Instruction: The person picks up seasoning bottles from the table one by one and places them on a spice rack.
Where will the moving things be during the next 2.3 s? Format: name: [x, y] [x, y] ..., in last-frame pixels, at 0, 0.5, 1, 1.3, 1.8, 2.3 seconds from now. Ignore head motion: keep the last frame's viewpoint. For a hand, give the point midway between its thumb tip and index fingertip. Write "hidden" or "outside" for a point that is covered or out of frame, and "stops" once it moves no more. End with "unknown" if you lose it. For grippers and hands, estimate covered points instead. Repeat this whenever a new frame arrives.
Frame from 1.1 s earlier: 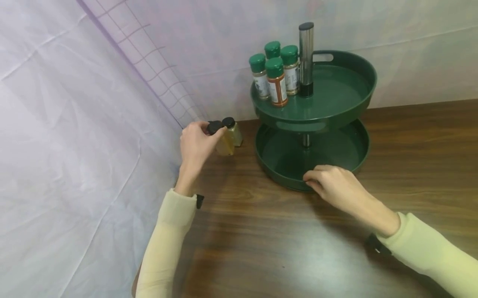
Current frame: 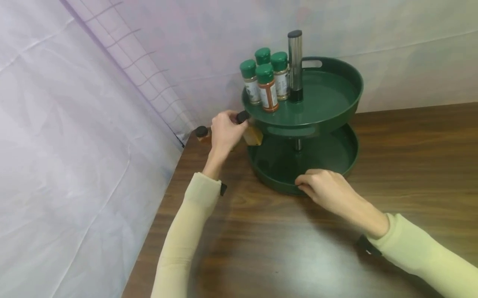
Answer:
black-capped yellow spice bottle: [251, 132] [258, 136] [263, 138] stops
left hand: [243, 119] [249, 125] [254, 125] [254, 125] [256, 124] [251, 119]

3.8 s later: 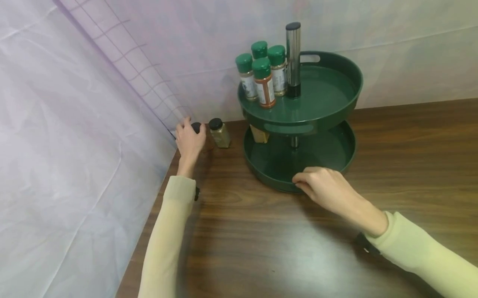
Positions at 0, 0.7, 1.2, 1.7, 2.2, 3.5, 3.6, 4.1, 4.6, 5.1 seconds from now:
black-capped orange spice bottle: [198, 133] [199, 133] [197, 135] [192, 135] [201, 131] [252, 141] stops
left hand: [196, 121] [197, 124] [193, 124] [186, 122] [197, 118] [246, 126] [249, 127] [252, 129] [252, 129] [248, 125]

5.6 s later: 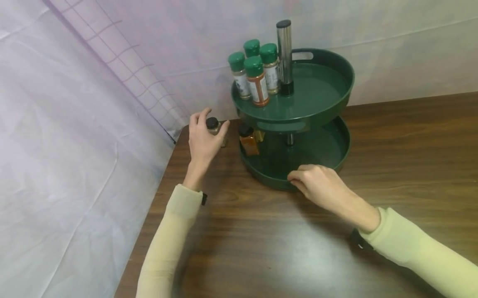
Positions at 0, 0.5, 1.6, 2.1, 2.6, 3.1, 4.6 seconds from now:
black-capped green herb bottle: [216, 132] [216, 132] [216, 134] [211, 133] [205, 137] [223, 144] [261, 153]
left hand: [218, 116] [209, 116] [212, 125] [208, 123] [204, 126] [220, 131] [259, 143]

